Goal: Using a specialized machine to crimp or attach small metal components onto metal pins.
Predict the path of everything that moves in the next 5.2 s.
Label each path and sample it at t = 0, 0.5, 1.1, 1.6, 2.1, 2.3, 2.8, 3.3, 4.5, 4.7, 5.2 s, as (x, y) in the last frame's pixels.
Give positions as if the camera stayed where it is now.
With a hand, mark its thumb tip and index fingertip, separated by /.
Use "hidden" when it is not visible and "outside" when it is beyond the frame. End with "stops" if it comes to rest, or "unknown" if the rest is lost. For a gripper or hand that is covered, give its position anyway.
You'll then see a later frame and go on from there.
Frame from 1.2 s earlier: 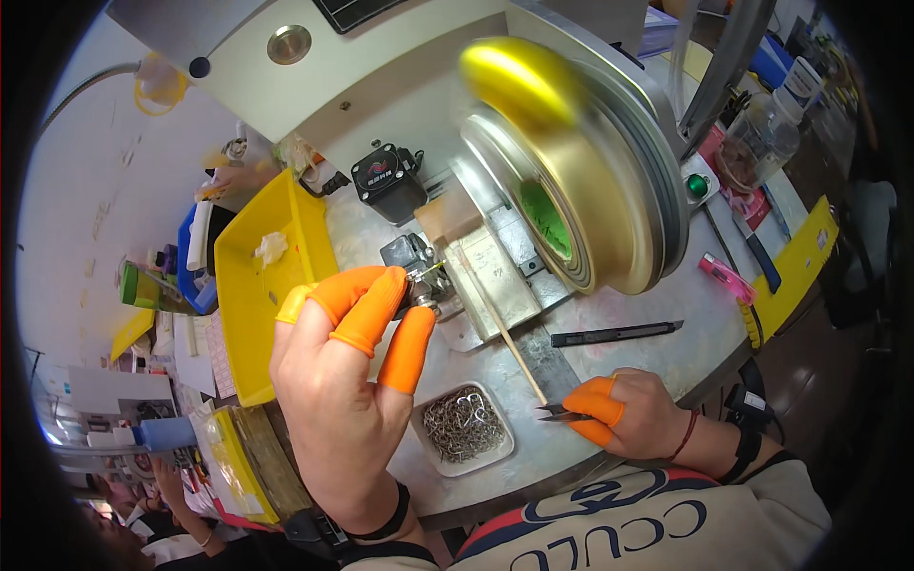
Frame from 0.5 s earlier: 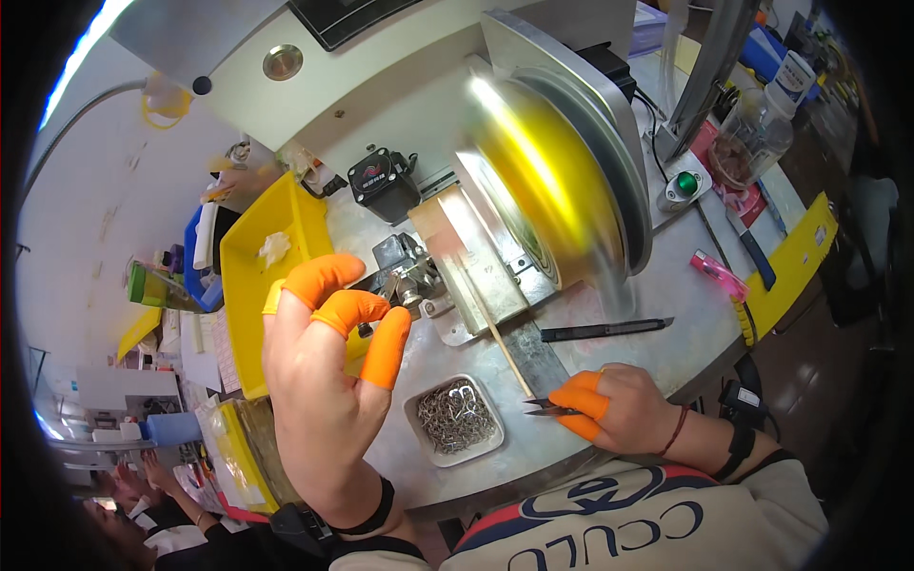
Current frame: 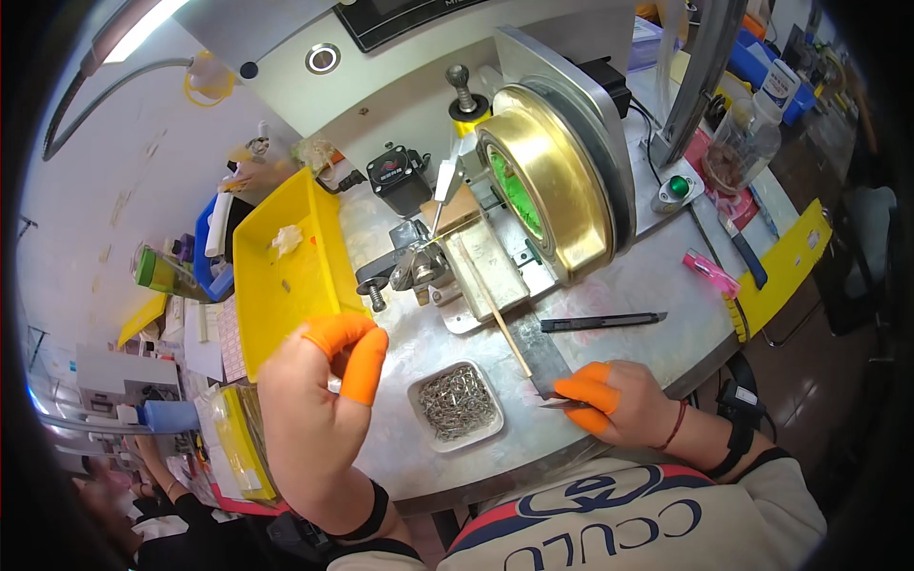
metal thread snips: (566, 404) (505, 420) (470, 298) (465, 291) (491, 314) (494, 305) (465, 293) (575, 408) (623, 380) stops
left hand: (381, 349)/(369, 339) (323, 256)/(344, 225) (334, 277)/(343, 237) (396, 349)/(389, 341) (387, 313)/(376, 298) (371, 279)/(368, 269) (375, 307)/(363, 291) (199, 305)/(202, 267) (171, 241)/(155, 194) (161, 259)/(139, 217) (185, 358)/(193, 328)
right hand: (568, 415)/(559, 387) (526, 410)/(479, 427) (496, 261)/(438, 322) (484, 258)/(447, 315) (505, 276)/(475, 341) (508, 270)/(469, 339) (479, 255)/(447, 317) (571, 412)/(546, 405) (607, 397)/(610, 374) stops

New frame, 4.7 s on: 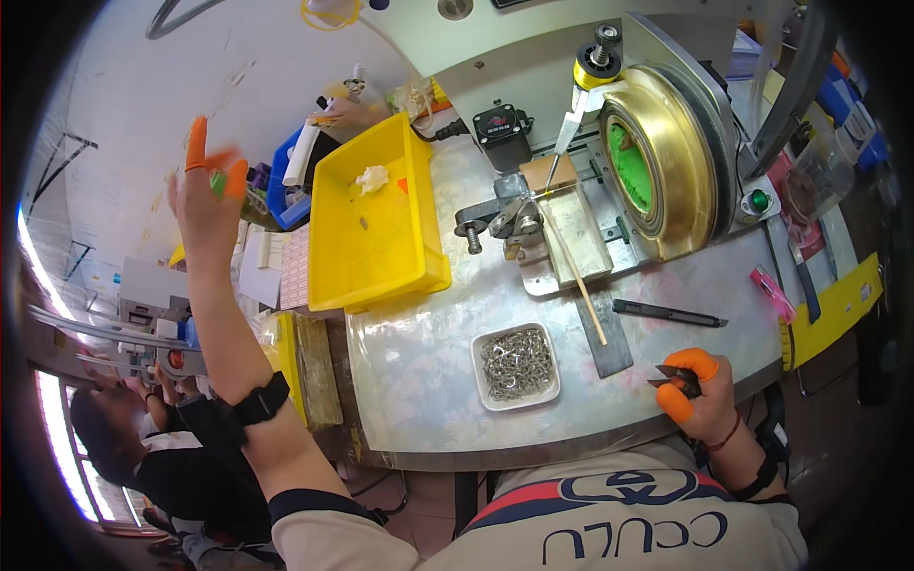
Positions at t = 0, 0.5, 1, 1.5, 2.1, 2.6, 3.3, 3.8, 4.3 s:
metal thread snips: (676, 380) (678, 375) (688, 366) (666, 313) (606, 206) (601, 201) (666, 279) (669, 292) (637, 316)
small thread-wrapped metal pin: (536, 198) (536, 198) (536, 198) (536, 198) (548, 196) (538, 196) (593, 296) (583, 290) (587, 298)
left hand: (238, 177)/(220, 135) (246, 277)/(260, 249) (259, 383)/(268, 364) (256, 343)/(247, 320) (452, 217)/(509, 224) (520, 223)/(507, 186) (575, 313)/(586, 296) (574, 314)/(579, 296) (585, 325)/(575, 303)
right hand: (656, 392)/(667, 371) (654, 392)/(666, 371) (669, 376)/(680, 355) (656, 411)/(662, 397) (558, 201)/(558, 190) (553, 186)/(546, 198) (612, 291)/(595, 279) (610, 294)/(594, 286) (624, 309)/(589, 266)

